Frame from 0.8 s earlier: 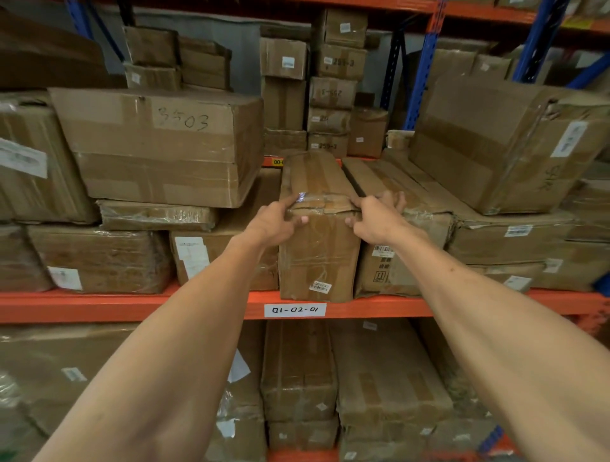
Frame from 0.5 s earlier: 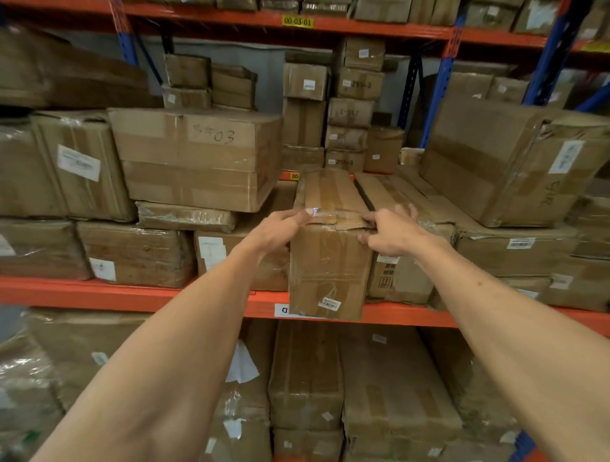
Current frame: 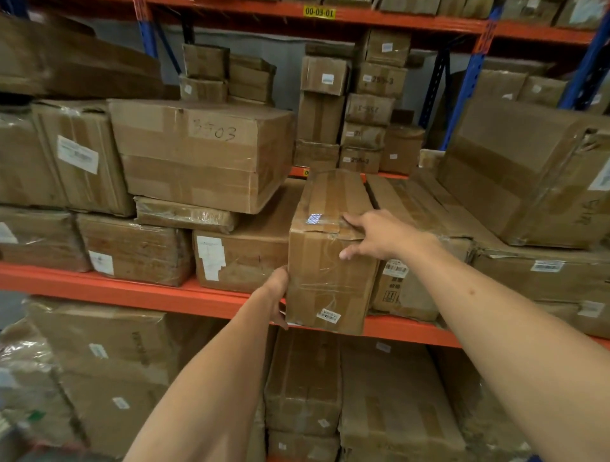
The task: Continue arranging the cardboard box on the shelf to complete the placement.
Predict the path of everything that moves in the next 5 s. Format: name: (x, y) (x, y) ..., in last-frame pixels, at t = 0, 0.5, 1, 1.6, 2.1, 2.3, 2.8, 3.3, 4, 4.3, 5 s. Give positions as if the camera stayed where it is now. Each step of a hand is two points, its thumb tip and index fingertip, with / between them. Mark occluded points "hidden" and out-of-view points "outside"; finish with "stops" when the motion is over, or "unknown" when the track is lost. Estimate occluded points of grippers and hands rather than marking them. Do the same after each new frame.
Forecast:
narrow taped cardboard box with blue sticker: (332, 255) (330, 255) (334, 260) (331, 241) (343, 259) stops
narrow cardboard box with barcode and black print: (415, 257) (415, 257) (415, 257) (415, 257) (426, 253) (433, 254) (439, 256) (427, 253) stops
cardboard box marked 5472: (534, 173) (534, 173) (534, 173) (534, 173) (534, 173) (534, 173) (534, 173) (543, 182) (487, 164) (432, 169) (329, 168)
left hand: (295, 269)/(296, 283) (293, 270)/(305, 295) (288, 271)/(302, 297) (310, 255)/(298, 255) (399, 225)/(388, 223) (421, 233)/(400, 221) (412, 235)/(399, 222) outside/(558, 105) (477, 122)/(463, 129) (383, 172)/(389, 166) (310, 181)/(297, 170)
right hand: (338, 255)/(345, 213) (326, 247)/(344, 210) (328, 244)/(350, 215) (329, 230)/(342, 209) (467, 261)/(462, 231) (456, 252)/(458, 225) (481, 242)/(472, 226) (583, 237)/outside (573, 168)/(541, 180) (490, 150)/(473, 162) (367, 126)/(370, 136)

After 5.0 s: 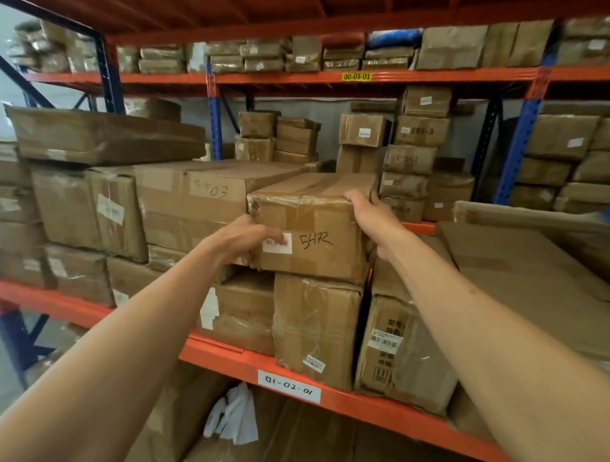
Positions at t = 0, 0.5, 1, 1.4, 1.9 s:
cardboard box marked 5472: (313, 227) (311, 225) (351, 229) stops
left hand: (286, 240)/(279, 228) (288, 242)/(272, 233) (452, 260)/(439, 250) (587, 385)/(564, 332) (555, 363)/(543, 325)
right hand: (345, 187)/(361, 194) (349, 190)/(370, 203) (541, 257)/(547, 268) outside outside

